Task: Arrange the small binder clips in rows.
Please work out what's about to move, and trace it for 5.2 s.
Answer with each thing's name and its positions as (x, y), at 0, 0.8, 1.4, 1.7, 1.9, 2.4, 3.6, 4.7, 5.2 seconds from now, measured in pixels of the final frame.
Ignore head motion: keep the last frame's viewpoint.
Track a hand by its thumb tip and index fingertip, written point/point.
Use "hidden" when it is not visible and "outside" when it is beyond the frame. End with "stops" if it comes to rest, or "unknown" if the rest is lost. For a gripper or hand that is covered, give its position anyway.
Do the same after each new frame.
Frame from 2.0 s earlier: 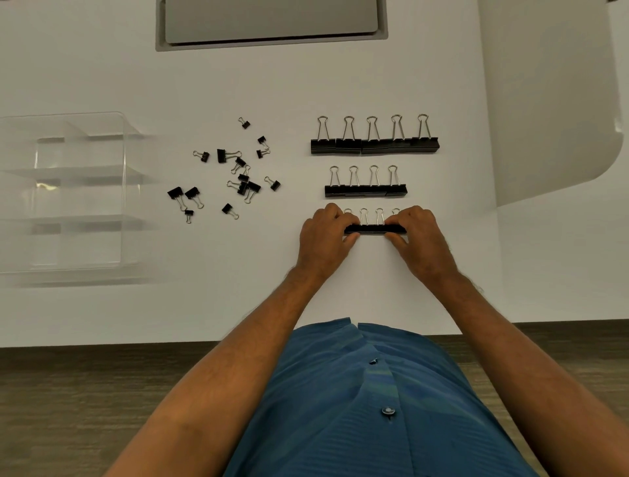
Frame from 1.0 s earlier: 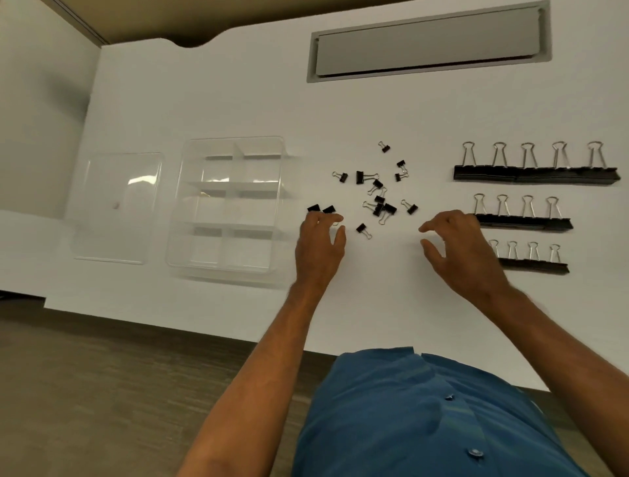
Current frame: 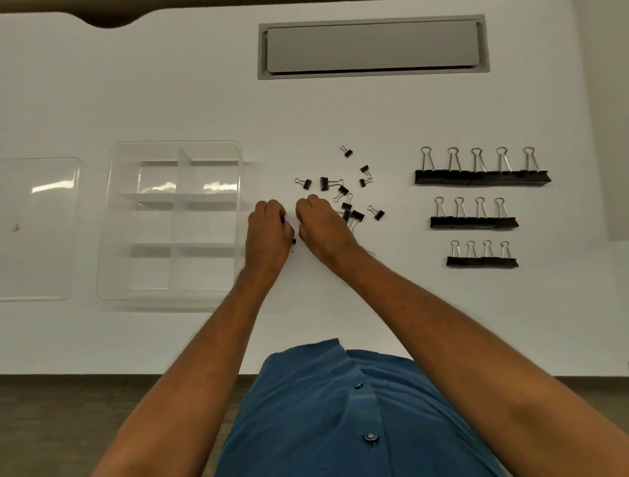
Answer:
small black binder clip: (282, 218) (401, 284) (449, 297) (450, 294) (455, 293) stops
small black binder clip: (299, 227) (457, 295) (470, 294) stops
small black binder clip: (325, 183) (325, 183) (325, 183) (325, 183) (325, 183) (325, 183) (327, 184) (320, 245) (331, 270)
small black binder clip: (357, 216) (357, 216) (357, 216) (357, 216) (357, 216) (357, 216) (355, 218) (362, 243) (373, 265)
small black binder clip: (346, 215) (346, 215) (346, 215) (346, 215) (346, 215) (346, 215) (346, 215) (357, 238) (367, 269)
left hand: (283, 222)/(283, 219) (408, 293)/(406, 284) (458, 305)/(449, 299) (449, 301)/(445, 292) (455, 300)/(450, 290) (454, 300)/(449, 291) (327, 193)/(325, 176) (325, 245)/(317, 240) (343, 275)/(327, 270)
right hand: (315, 223)/(305, 222) (465, 291)/(460, 282) (484, 294)/(487, 303) (472, 305)/(470, 289) (473, 304)/(467, 291) (472, 303)/(469, 290) (370, 229)/(353, 210) (356, 255)/(352, 231) (369, 276)/(364, 263)

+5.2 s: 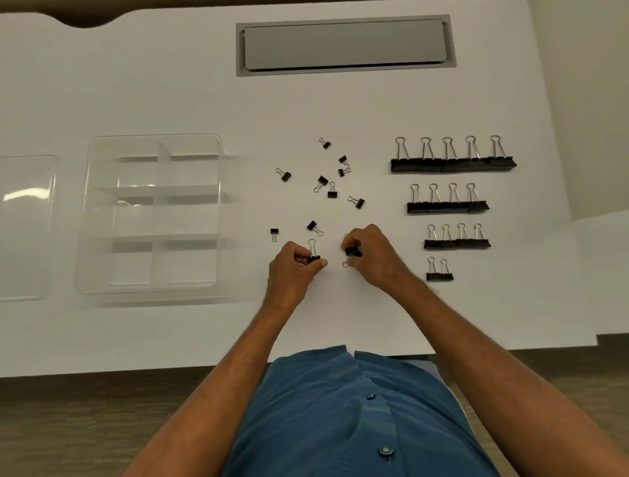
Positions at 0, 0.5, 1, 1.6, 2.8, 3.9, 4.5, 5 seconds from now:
small black binder clip: (313, 257) (334, 275) (414, 285) (422, 278) (429, 280) stops
small black binder clip: (354, 251) (367, 259) (478, 275) (470, 276) (464, 278) (470, 278) stops
small black binder clip: (349, 256) (360, 269) (364, 270) (364, 270) (364, 270) (369, 274) (494, 281) (485, 279)
left hand: (325, 260)/(309, 257) (346, 277)/(330, 276) (425, 290)/(409, 285) (428, 289)/(416, 274) (436, 286)/(430, 274) (348, 295)/(338, 269) (411, 287)/(408, 261) (433, 289)/(429, 270)
right hand: (350, 261)/(345, 249) (367, 263)/(359, 262) (478, 281)/(478, 271) (474, 288)/(471, 274) (459, 286)/(456, 271) (380, 279)/(369, 268) (489, 289)/(500, 280) (479, 291)/(484, 274)

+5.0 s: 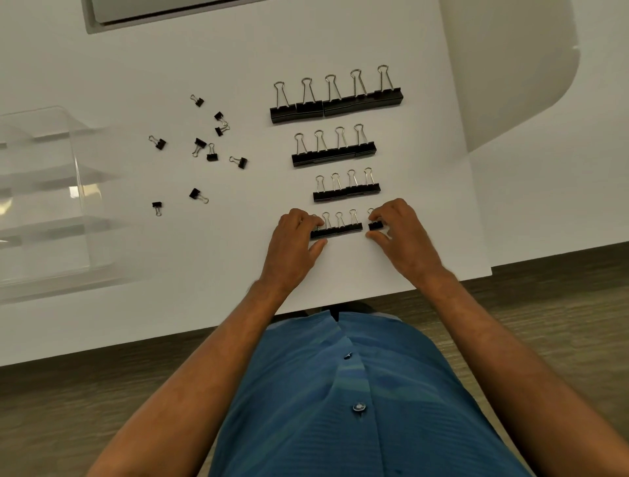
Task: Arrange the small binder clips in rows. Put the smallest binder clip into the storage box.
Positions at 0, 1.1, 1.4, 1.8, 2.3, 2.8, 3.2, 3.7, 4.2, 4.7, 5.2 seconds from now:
smaller black binder clip: (196, 194) (196, 194) (196, 194) (196, 194) (197, 196) (201, 206) (217, 243) stops
bunch of smaller black binder clips: (206, 150) (206, 150) (206, 150) (206, 150) (202, 149) (215, 188) (213, 211) stops
smaller black binder clip: (160, 144) (160, 144) (160, 144) (160, 144) (160, 144) (160, 144) (160, 144) (175, 160) (215, 199) stops
tiny black binder clip: (157, 207) (157, 207) (157, 207) (157, 207) (157, 207) (157, 207) (157, 207) (167, 182) (177, 160) (200, 114) hidden
tiny black binder clip: (199, 101) (199, 101) (199, 101) (199, 101) (199, 101) (199, 101) (199, 101) (199, 101) (199, 101) (200, 102) (199, 121)
left hand: (322, 241)/(318, 223) (327, 236)/(322, 221) (258, 222)/(254, 211) (195, 201)/(191, 184) (191, 199)/(195, 195) (195, 206)/(193, 208) (195, 214)/(195, 210) (160, 213)/(157, 198) (169, 163)/(174, 155) (195, 115)/(196, 89) (191, 128)/(192, 124)
right hand: (370, 237)/(372, 220) (366, 227)/(370, 213) (309, 217)/(305, 207) (241, 184)/(234, 169) (206, 173)/(195, 140) (213, 197)/(203, 185) (191, 182)/(183, 173) (181, 166)/(175, 162) (212, 184)/(207, 173) (216, 132)/(215, 105) (207, 133)/(209, 121)

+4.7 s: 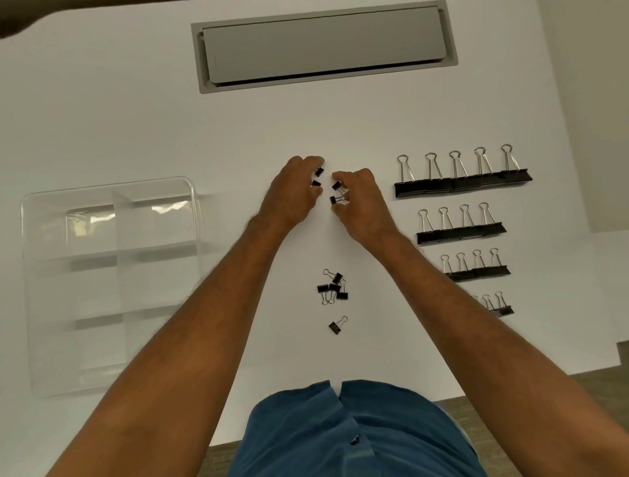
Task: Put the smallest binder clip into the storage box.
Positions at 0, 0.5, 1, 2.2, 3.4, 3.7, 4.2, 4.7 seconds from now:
tiny black binder clip: (316, 183) hidden hidden hidden (249, 226) (149, 224) hidden hidden
tiny black binder clip: (319, 172) (318, 192) (312, 207) hidden (250, 226) (149, 225) hidden hidden
pair of tiny black binder clips: (336, 193) (334, 196) (344, 218) (364, 241) (334, 230) (246, 222) (186, 205) (165, 227)
left hand: (317, 187)/(318, 160) (312, 200)/(314, 196) (303, 234)/(306, 220) (309, 207)/(315, 202) (256, 232)/(261, 231) (149, 228)/(157, 229) (157, 219)/(154, 210) (163, 266)/(137, 242)
right hand: (336, 205)/(336, 176) (329, 207)/(332, 193) (345, 228)/(343, 226) (370, 247)/(358, 243) (325, 243)/(321, 230) (234, 234)/(223, 221) (187, 211)/(167, 208) (162, 229)/(149, 223)

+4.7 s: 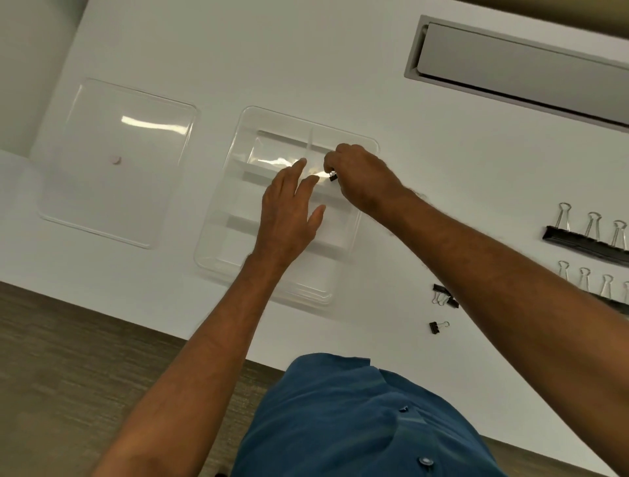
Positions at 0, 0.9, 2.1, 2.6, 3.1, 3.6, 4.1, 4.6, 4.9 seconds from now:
bunch of smaller black binder clips: (445, 295) (445, 295) hidden (464, 314) (498, 329) (501, 337) (486, 295) (366, 205) (338, 179)
left hand: (324, 207)/(312, 178) (438, 355)/(438, 291) (448, 327)/(440, 312) (431, 319)/(438, 318) (430, 318)/(440, 318) (429, 325)/(439, 324) (436, 299)/(441, 298) (261, 161)/(272, 155) (267, 150)/(279, 147)
right hand: (338, 176)/(328, 167) (449, 322)/(464, 276) (466, 325)/(472, 312) (474, 325)/(475, 318) (501, 328)/(508, 324) (505, 335)/(507, 328) (489, 294)/(483, 287) (349, 190)/(340, 185) (322, 184)/(314, 181)

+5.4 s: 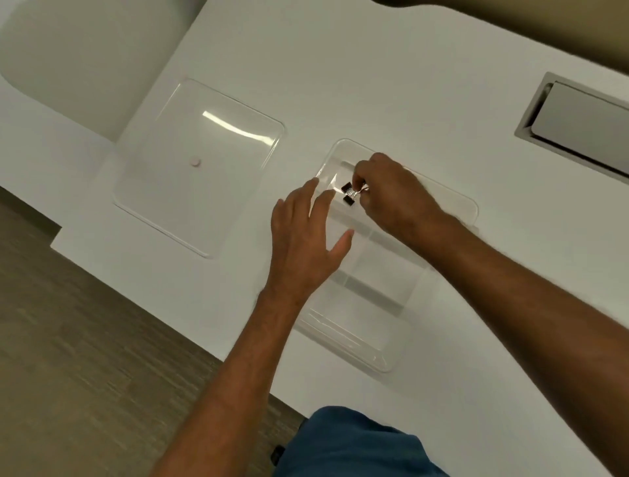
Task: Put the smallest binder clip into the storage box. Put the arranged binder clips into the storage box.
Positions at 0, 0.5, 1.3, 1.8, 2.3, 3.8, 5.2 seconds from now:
left hand: (353, 234)/(328, 195) (358, 250)/(334, 207) outside outside outside outside (388, 285)/(387, 260)
right hand: (364, 191)/(360, 187) (424, 219)/(414, 211) outside outside outside outside (415, 284)/(421, 283)

